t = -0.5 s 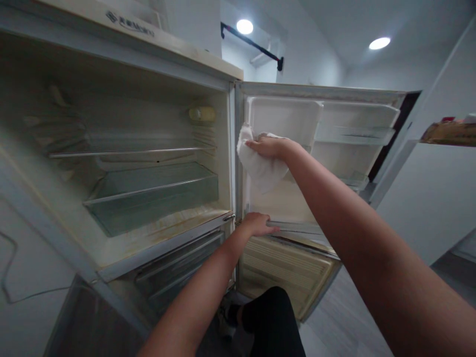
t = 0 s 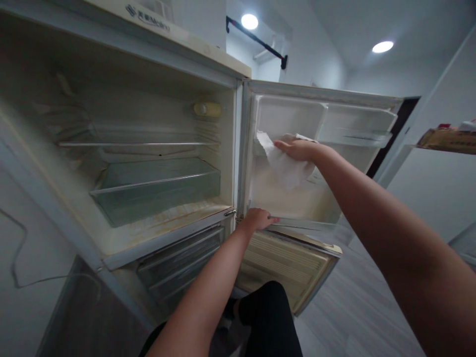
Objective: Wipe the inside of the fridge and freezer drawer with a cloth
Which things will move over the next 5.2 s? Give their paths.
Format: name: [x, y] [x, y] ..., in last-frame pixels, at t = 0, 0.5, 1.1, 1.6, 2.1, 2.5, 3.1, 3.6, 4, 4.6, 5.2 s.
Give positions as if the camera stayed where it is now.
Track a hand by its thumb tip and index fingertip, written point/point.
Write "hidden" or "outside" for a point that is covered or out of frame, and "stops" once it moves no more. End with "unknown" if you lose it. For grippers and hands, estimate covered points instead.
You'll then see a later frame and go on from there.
white cloth: [286, 164] [282, 154] [277, 142] [291, 152] [291, 147] [308, 85] [287, 123] [277, 138] [261, 130] [279, 147] [317, 115]

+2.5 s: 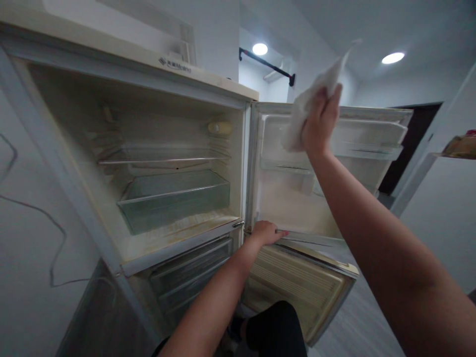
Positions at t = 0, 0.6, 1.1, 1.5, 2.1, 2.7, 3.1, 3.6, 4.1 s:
white cloth: [311, 104] [293, 138] [284, 152] [268, 145] [286, 160] [320, 132] [333, 168] [369, 167] [397, 93]
right hand: [318, 103]/[318, 86] [289, 160]/[279, 134] [284, 160]/[285, 155] [270, 155]/[263, 141] [295, 162]/[294, 160] [318, 123]/[309, 112] [325, 158]/[331, 133] [370, 159]/[372, 147] [378, 102]/[379, 97]

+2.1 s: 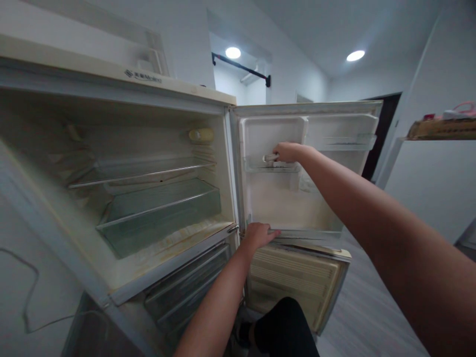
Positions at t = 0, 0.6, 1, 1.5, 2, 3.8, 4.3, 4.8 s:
white cloth: [270, 160] [296, 131] [314, 162] [345, 157] [358, 89] hidden [323, 139] [328, 138]
right hand: [278, 160]/[277, 158] [292, 123]/[284, 113] [306, 153]/[308, 130] [345, 150]/[346, 139] [344, 98]/[344, 93] unknown

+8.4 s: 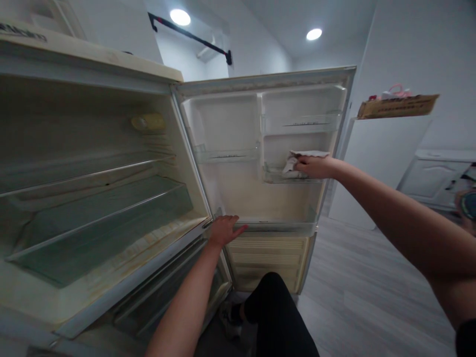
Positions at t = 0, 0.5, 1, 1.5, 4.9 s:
white cloth: hidden [274, 168] [303, 164] [298, 181] [244, 207]

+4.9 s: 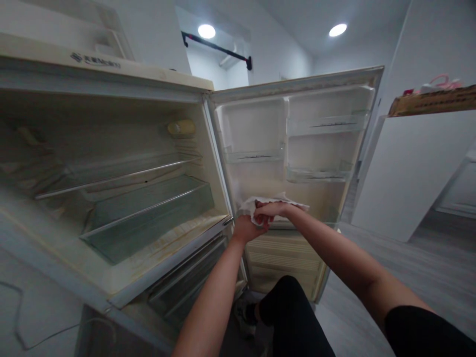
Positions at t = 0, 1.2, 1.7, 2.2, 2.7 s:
white cloth: [264, 206] [253, 180] [261, 179] [278, 195] [308, 193]
right hand: [254, 217]/[257, 221] [255, 194]/[250, 183] [259, 189]/[255, 182] [287, 198]/[279, 203] [316, 199]/[307, 193]

